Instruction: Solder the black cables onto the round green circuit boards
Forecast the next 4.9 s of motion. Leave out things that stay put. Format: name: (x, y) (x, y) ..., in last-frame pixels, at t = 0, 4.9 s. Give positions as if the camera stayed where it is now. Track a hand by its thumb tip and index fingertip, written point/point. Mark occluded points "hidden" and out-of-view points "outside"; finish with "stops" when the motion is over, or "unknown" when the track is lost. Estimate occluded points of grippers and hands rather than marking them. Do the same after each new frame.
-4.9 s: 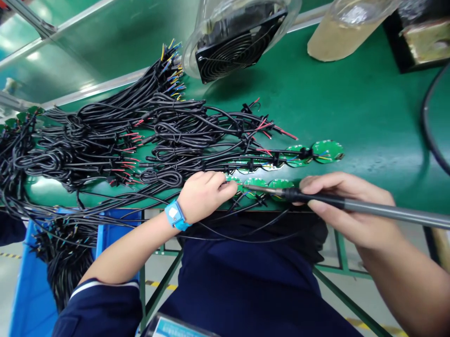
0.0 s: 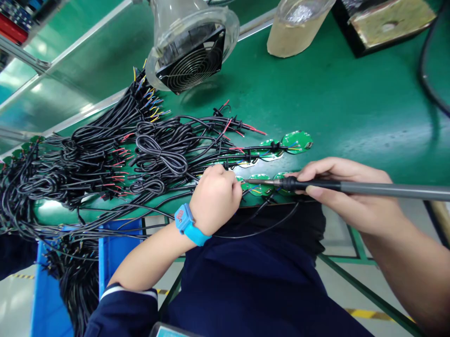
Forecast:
soldering iron: (341, 186) (432, 185)
left hand: (234, 182)/(233, 190) (262, 181)/(255, 188)
right hand: (302, 184)/(299, 180) (373, 179)/(370, 176)

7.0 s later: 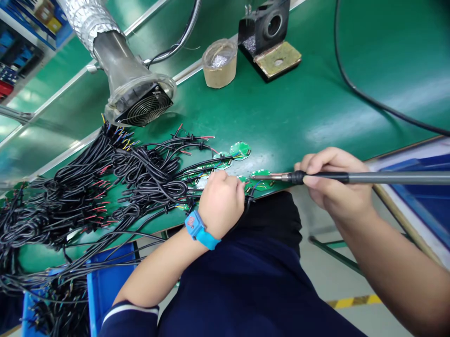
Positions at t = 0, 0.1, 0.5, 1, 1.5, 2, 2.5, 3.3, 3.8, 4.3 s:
soldering iron: (347, 178) (345, 178) (337, 182) (337, 181) (342, 178) (349, 181) (342, 182) (344, 183) (342, 177) (336, 174)
left hand: (242, 184)/(238, 189) (241, 183)/(238, 189) (239, 182)/(237, 189) (238, 181)/(238, 189) (237, 182)/(238, 189) (238, 182)/(239, 191) (239, 183)/(238, 189) (245, 184)/(240, 189) (245, 184)/(238, 188) (185, 122)/(189, 122)
right hand: (300, 177)/(310, 175) (297, 179)/(307, 176) (292, 181)/(301, 178) (294, 182)/(303, 178) (296, 178)/(305, 175) (303, 181)/(313, 177) (297, 183)/(306, 180) (300, 183)/(309, 180) (299, 170)/(314, 164) (295, 167)/(309, 162)

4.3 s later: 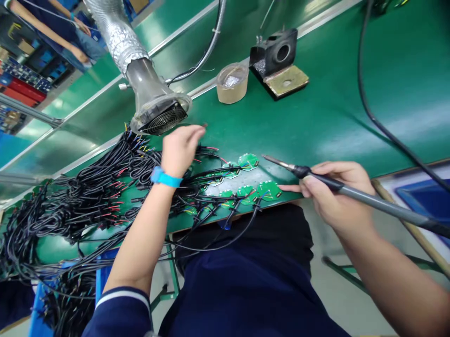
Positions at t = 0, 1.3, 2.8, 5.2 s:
soldering iron: (342, 188) (394, 206) (424, 201) (330, 153)
coiled black cable: (153, 161) (174, 174) (171, 175) hidden
left hand: (199, 133)/(202, 133) (272, 187)/(267, 193) (270, 185)/(267, 193) unknown
right hand: (302, 179)/(316, 175) (337, 195)/(348, 195) (360, 188)/(376, 188) (319, 143)/(323, 153)

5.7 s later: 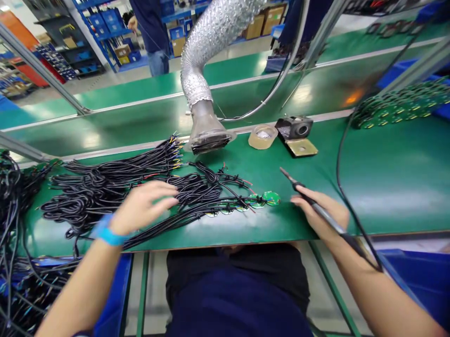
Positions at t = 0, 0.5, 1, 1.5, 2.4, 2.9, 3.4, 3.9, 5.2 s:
soldering iron: (325, 215) (305, 223) (311, 244) (313, 248) (325, 243) (285, 229) (283, 236) (284, 232) (278, 235)
strip of round green circuit boards with cables: (240, 205) (247, 212) (250, 225) (253, 227) (251, 225) stops
left hand: (193, 205)/(195, 198) (227, 218)/(227, 205) (243, 246)/(247, 238) (227, 224)/(228, 218) (222, 219)/(217, 221) (213, 233)/(208, 224) (224, 256)/(222, 246) (216, 227)/(213, 227) (220, 227)/(217, 229)
right hand: (292, 197)/(295, 189) (275, 217)/(279, 204) (280, 233)/(288, 222) (282, 236)/(290, 226) (295, 231)/(290, 212) (262, 224)/(255, 212) (263, 225)/(261, 211) (263, 224)/(260, 208) (263, 236)/(257, 231)

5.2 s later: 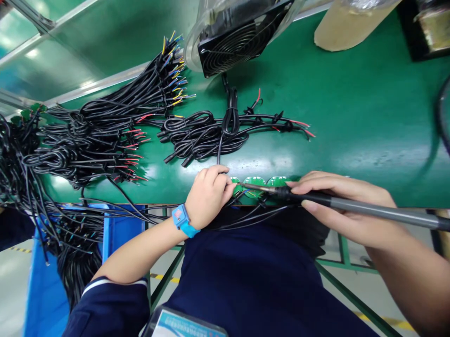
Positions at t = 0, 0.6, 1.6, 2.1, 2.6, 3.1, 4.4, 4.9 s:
right hand: (301, 199)/(293, 194) (302, 201)/(297, 197) (306, 202)/(301, 196) (311, 204)/(306, 195) (303, 200)/(297, 193) (299, 201)/(293, 193) (296, 204)/(290, 198) (303, 201)/(297, 195)

